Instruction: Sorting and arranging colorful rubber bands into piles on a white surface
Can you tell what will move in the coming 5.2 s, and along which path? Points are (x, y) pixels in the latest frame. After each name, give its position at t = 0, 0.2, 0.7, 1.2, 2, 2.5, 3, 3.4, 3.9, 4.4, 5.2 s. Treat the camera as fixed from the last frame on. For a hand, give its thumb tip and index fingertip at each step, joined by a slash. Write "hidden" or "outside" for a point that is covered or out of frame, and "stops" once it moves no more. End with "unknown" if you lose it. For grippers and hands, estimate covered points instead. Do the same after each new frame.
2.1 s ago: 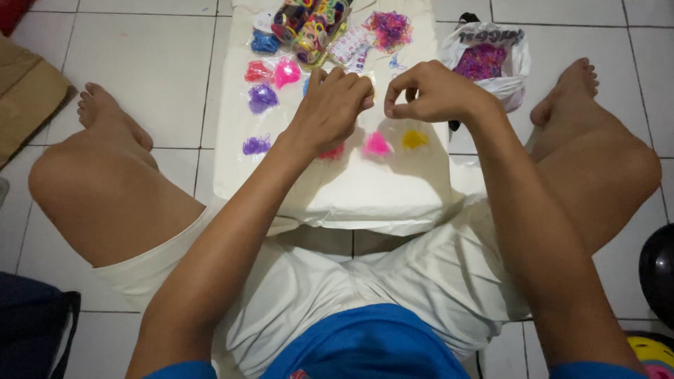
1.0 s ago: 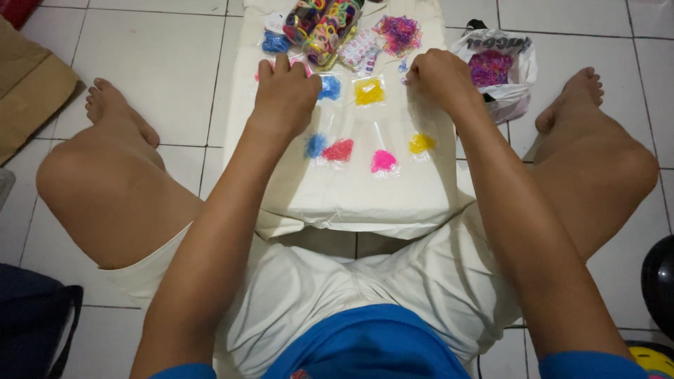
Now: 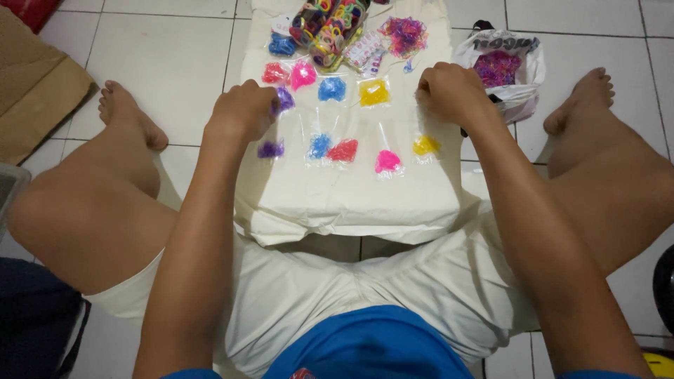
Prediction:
small clear bag of purple rubber bands: (271, 147) (269, 154) (319, 136) (328, 133) (349, 128) (296, 137) (288, 146) (274, 151) stops
left hand: (269, 111)/(271, 109) (258, 117)/(266, 122) (324, 109)/(325, 106) (344, 103)/(337, 103) (350, 97)/(355, 93) (268, 109)/(278, 112) (252, 117)/(259, 119) (261, 113)/(262, 113) (292, 118)/(277, 109) (301, 117)/(284, 104) (352, 132)/(355, 119)
right hand: (424, 89)/(426, 95) (427, 84)/(427, 87) (351, 110)/(355, 106) (356, 105)/(357, 104) (375, 94)/(364, 93) (428, 71)/(418, 65) (416, 66)/(413, 66) (416, 63)/(416, 64) (422, 74)/(418, 74) (412, 72)/(410, 69) (432, 89)/(431, 81)

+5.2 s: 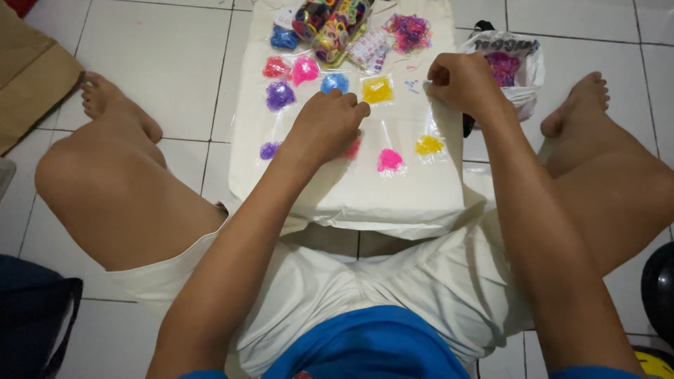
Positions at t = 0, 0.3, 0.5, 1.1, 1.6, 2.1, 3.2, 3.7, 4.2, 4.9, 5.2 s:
small clear bag of purple rubber bands: (270, 149) (270, 149) (270, 149) (270, 149) (270, 149) (275, 154) (328, 138) (277, 140) stops
left hand: (353, 130)/(356, 117) (378, 127)/(374, 104) (375, 127)/(373, 108) (306, 110)/(317, 90) (255, 114)/(265, 101) (267, 125)/(273, 112) (339, 113)/(338, 112) (259, 100)/(267, 100) (462, 179)/(481, 170) (467, 170)/(499, 163) (462, 153)/(499, 146)
right hand: (433, 89)/(433, 81) (419, 87)/(415, 82) (421, 83)/(421, 86) (418, 90)/(419, 91) (426, 84)/(425, 89) (426, 85)/(425, 87) (353, 124)/(356, 118) (445, 83)/(430, 82) (427, 76)/(428, 84) (416, 86)/(414, 89) (412, 85)/(416, 87)

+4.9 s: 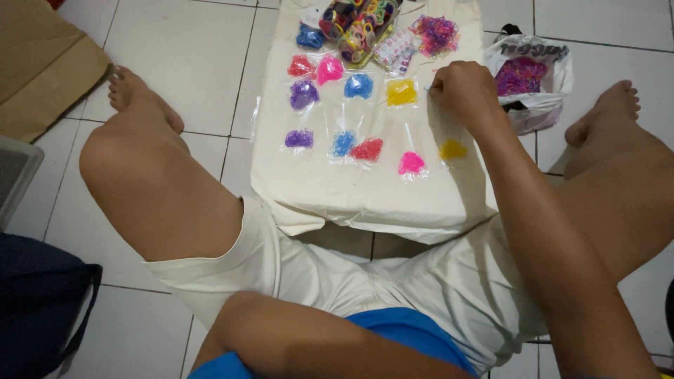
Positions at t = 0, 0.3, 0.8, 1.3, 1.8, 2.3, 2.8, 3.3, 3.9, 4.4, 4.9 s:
small clear bag of blue rubber bands: (343, 141) (343, 141) (343, 141) (343, 141) (352, 143) (353, 133) (361, 125) (367, 129) (353, 136) (348, 138) (345, 140)
few loose light blue rubber bands: hidden hidden hidden hidden hidden hidden (393, 92) (384, 90) (438, 98) stops
left hand: (500, 177)/(535, 172) (496, 159)/(537, 153) (352, 135)/(350, 99) (341, 135)/(334, 92) (352, 137)/(336, 103) (340, 131)/(338, 106) (354, 108)/(356, 105) (367, 112)/(369, 102) (357, 113)/(354, 108) (355, 114)/(352, 106) (353, 110)/(356, 93)
right hand: (439, 87)/(437, 89) (436, 86)/(440, 88) (442, 87)/(442, 86) (446, 87)/(446, 86) (445, 86)/(446, 86) (444, 87)/(445, 87) (396, 94)/(398, 95) (388, 95)/(386, 98) (442, 100)/(438, 96) (462, 94)/(450, 94) (451, 100)/(453, 107)

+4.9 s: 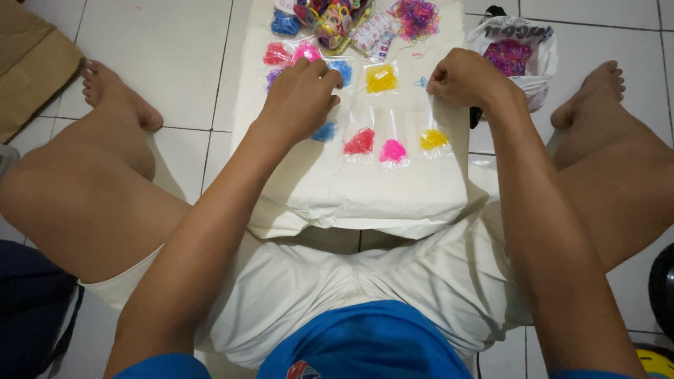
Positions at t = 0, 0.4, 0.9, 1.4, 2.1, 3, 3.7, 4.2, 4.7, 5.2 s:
small clear bag of purple rubber bands: hidden (279, 132) (279, 132) (273, 136) (325, 127) (296, 131) (279, 141) stops
small clear bag of blue rubber bands: (324, 130) (324, 130) (324, 130) (324, 130) (324, 130) (324, 130) (324, 130) (323, 135) (331, 121) (331, 117)
few loose light blue rubber bands: (420, 83) (420, 83) (420, 83) (420, 83) (420, 83) (420, 83) (418, 78) (416, 74) (355, 92) (358, 89)
left hand: (333, 100)/(336, 82) (312, 85)/(319, 70) (275, 118)/(276, 83) (276, 108)/(277, 103) (328, 100)/(329, 101) (267, 101)/(281, 101) (320, 97)/(335, 73) (327, 99)/(330, 94) (344, 88)/(343, 86) (347, 85)/(347, 83)
right hand: (434, 86)/(437, 94) (431, 69)/(435, 76) (430, 71)/(432, 76) (428, 74)/(429, 78) (353, 103)/(348, 102) (449, 49)/(438, 51) (429, 81)/(424, 84) (423, 69)/(424, 74) (359, 92)/(362, 95) (359, 91)/(362, 93)

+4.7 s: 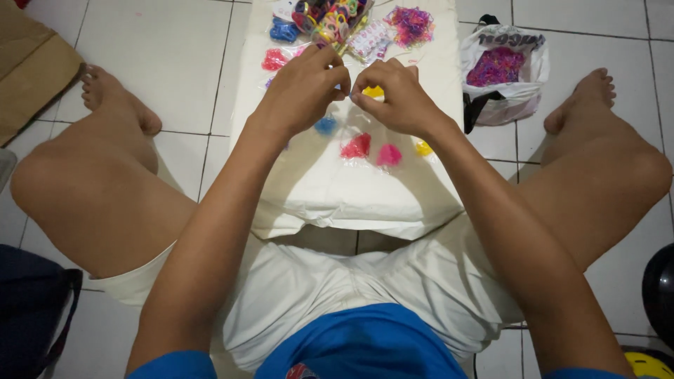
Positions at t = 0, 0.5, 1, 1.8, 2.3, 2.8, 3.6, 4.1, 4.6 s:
small clear bag of blue rubber bands: (326, 123) (327, 120) (338, 119) (314, 133) (317, 140) hidden hidden hidden hidden
small clear bag of red rubber bands: (356, 145) (356, 145) (356, 145) (356, 145) (356, 145) (356, 145) (364, 140) stops
left hand: (341, 92)/(340, 90) (343, 90)/(343, 87) (345, 88)/(347, 84) (291, 98)/(306, 97) (340, 107)/(342, 81) (353, 111)/(358, 90) (370, 104)/(371, 103) (376, 102)/(370, 98) (377, 101)/(373, 97)
right hand: (355, 96)/(358, 99) (355, 94)/(358, 97) (376, 116)/(351, 108) (444, 70)/(430, 64) (419, 63)/(418, 63) (414, 71)/(414, 73) (388, 102)/(386, 101) (394, 102)/(382, 106) (374, 130)/(365, 123)

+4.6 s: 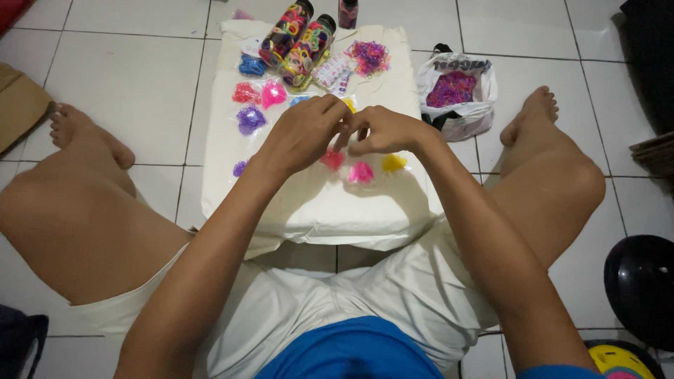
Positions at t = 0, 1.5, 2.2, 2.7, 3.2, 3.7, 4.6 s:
left hand: (343, 126)/(340, 122) (321, 128)/(311, 127) (325, 146)/(314, 126) (328, 149)/(317, 129) (327, 154)/(317, 133) (326, 153)/(316, 133) (283, 127)/(284, 105)
right hand: (343, 153)/(334, 146) (385, 94)/(374, 80) (357, 63)/(393, 56) (382, 69)/(385, 74) (357, 74)/(357, 63) (375, 77)/(377, 76) (413, 97)/(408, 111)

